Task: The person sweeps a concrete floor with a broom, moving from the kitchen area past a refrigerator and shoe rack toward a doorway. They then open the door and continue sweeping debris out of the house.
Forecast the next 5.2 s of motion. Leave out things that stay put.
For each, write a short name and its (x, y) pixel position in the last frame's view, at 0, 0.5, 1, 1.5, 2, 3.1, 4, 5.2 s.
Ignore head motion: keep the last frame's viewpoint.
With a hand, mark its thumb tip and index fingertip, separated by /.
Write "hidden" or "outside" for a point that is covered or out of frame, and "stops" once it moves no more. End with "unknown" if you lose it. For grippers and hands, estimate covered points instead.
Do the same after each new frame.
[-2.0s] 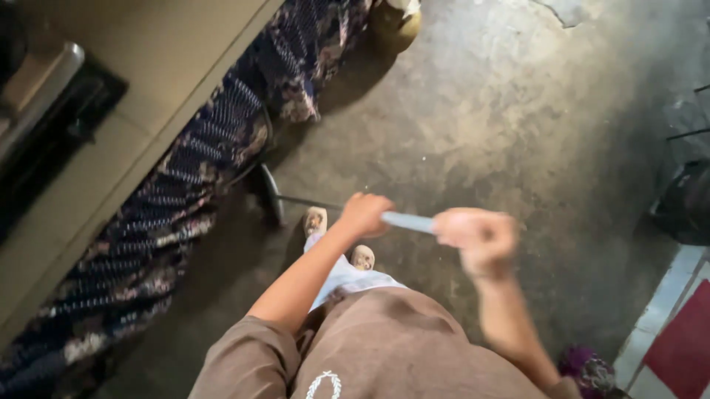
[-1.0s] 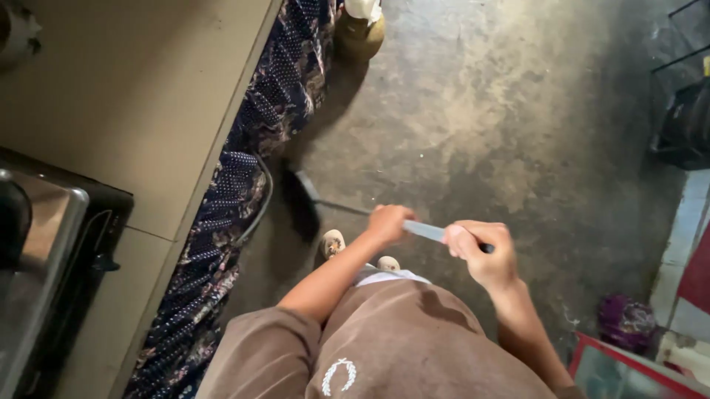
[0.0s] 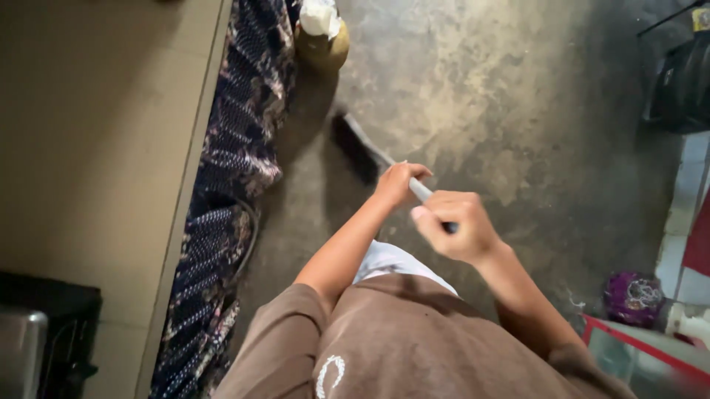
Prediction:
broom with gray handle and dark bristles: (385, 161) (358, 153) (418, 75) (377, 37) (361, 48) (463, 44) (502, 136) (591, 206)
left hand: (420, 186)/(427, 176) (405, 170)/(412, 165) (461, 135)/(476, 123) (408, 104)/(421, 97) (405, 123)/(417, 117) (443, 125)/(473, 110) (466, 209)/(478, 207) (527, 270)/(539, 289)
right hand: (417, 209)/(433, 226) (471, 142)/(468, 160) (531, 100)/(526, 117) (417, 41)/(425, 63) (405, 23)/(416, 32) (439, 104)/(458, 124) (573, 243)/(550, 244) (699, 229)/(686, 229)

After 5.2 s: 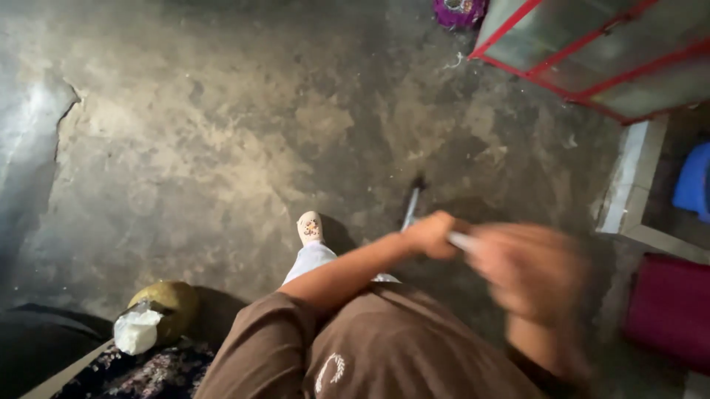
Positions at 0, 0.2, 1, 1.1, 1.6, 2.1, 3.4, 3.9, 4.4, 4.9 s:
broom with gray handle and dark bristles: (410, 219) (374, 185) (377, 135) (354, 136) (320, 88) (358, 45) outside outside outside outside
left hand: (456, 250)/(475, 240) (402, 233)/(411, 216) (410, 186)/(419, 180) (388, 185)/(392, 179) (385, 131)/(386, 122) (394, 111)/(396, 98) (342, 14)/(341, 2) outside outside outside
right hand: (476, 256)/(473, 263) (385, 231)/(396, 241) (359, 172)/(367, 180) (332, 180)/(347, 189) (441, 71)/(443, 80) (401, 40)/(414, 53) outside outside outside outside

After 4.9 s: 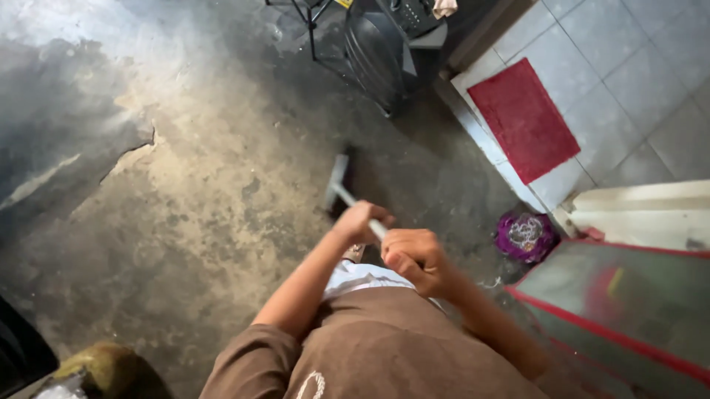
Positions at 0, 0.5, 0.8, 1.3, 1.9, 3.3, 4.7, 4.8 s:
broom with gray handle and dark bristles: (348, 198) (381, 156) (376, 128) (289, 75) (245, 66) outside outside outside
left hand: (387, 230)/(386, 221) (448, 188)/(458, 175) (415, 164)/(408, 165) (362, 116)/(365, 109) (318, 107)/(313, 107) outside outside/(165, 0) outside
right hand: (390, 258)/(397, 267) (561, 198)/(565, 209) (383, 165)/(401, 174) (396, 68)/(391, 74) (271, 54)/(288, 73) outside outside outside

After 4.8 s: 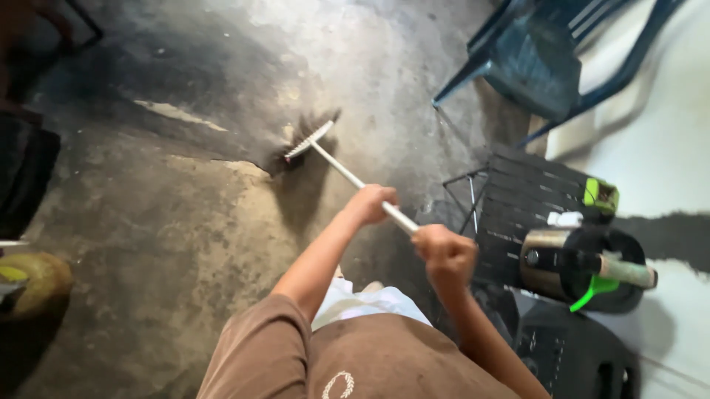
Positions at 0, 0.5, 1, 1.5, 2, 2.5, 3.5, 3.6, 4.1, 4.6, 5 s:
broom with gray handle and dark bristles: (351, 177) (316, 210) (371, 208) (285, 267) (277, 227) (285, 210) (209, 240) (200, 206) (148, 337) (121, 231) (54, 320)
left hand: (396, 209)/(393, 205) (365, 218)/(371, 207) (392, 212)/(384, 203) (327, 219)/(318, 205) (336, 183)/(324, 163) (326, 177)/(314, 157) (254, 197)/(249, 191) (249, 192)/(247, 186) (207, 271)/(195, 265) (196, 206)/(200, 205) (144, 249)/(131, 228)
right hand: (434, 230)/(427, 254) (380, 214)/(379, 228) (535, 174)/(511, 186) (330, 228)/(352, 220) (389, 190)/(412, 191) (329, 210)/(356, 191) (258, 245)/(281, 226) (237, 274)/(250, 262) (141, 247)/(175, 248) (127, 317)/(149, 299) (28, 214)/(71, 224)

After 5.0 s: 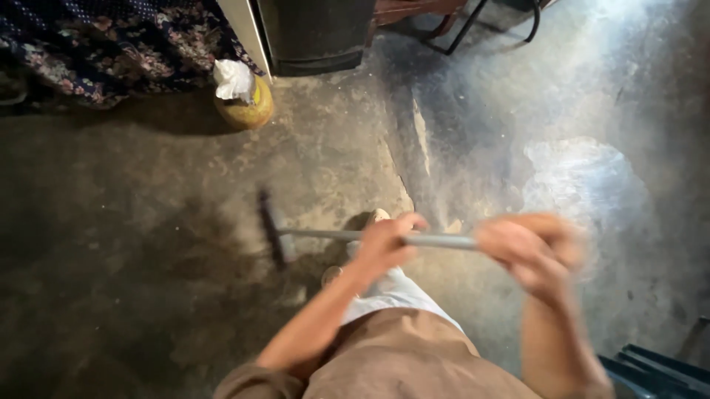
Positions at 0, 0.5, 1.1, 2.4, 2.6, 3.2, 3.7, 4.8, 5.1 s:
broom with gray handle and dark bristles: (353, 235) (410, 157) (362, 164) (445, 39) (435, 11) (423, 20) (420, 8) (517, 3) outside
left hand: (408, 248)/(420, 230) (434, 183)/(438, 180) (400, 183)/(403, 171) (463, 91)/(469, 88) (467, 75)/(480, 68) (445, 79)/(451, 81) (451, 66)/(461, 59) (518, 68)/(529, 61) (570, 36)/(575, 35)
right hand: (511, 250)/(509, 274) (419, 202)/(443, 209) (456, 154)/(454, 168) (442, 31)/(462, 45) outside/(507, 8) (434, 11)/(449, 22) outside outside/(588, 5) outside

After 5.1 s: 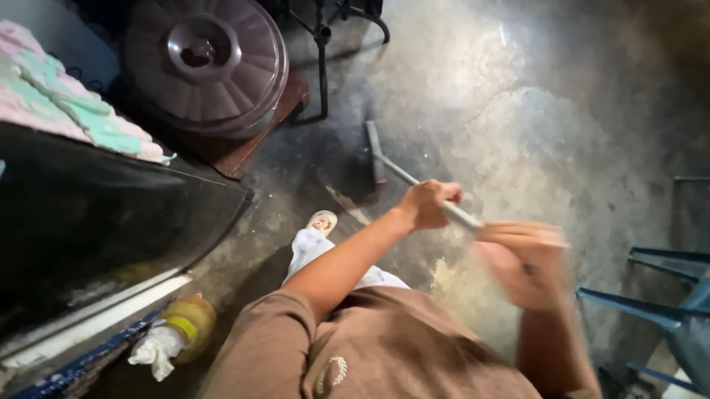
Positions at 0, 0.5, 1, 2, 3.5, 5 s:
broom with gray handle and dark bristles: (408, 180) (350, 155) (349, 160) (399, 165) (433, 272) outside
left hand: (451, 207)/(455, 202) (390, 191)/(394, 180) (396, 192)/(403, 188) (434, 209)/(445, 207) (436, 327)/(451, 324) outside
right hand: (486, 239)/(484, 242) (421, 188)/(422, 213) (507, 181)/(491, 213) (463, 209)/(459, 230) (496, 330)/(489, 337) outside

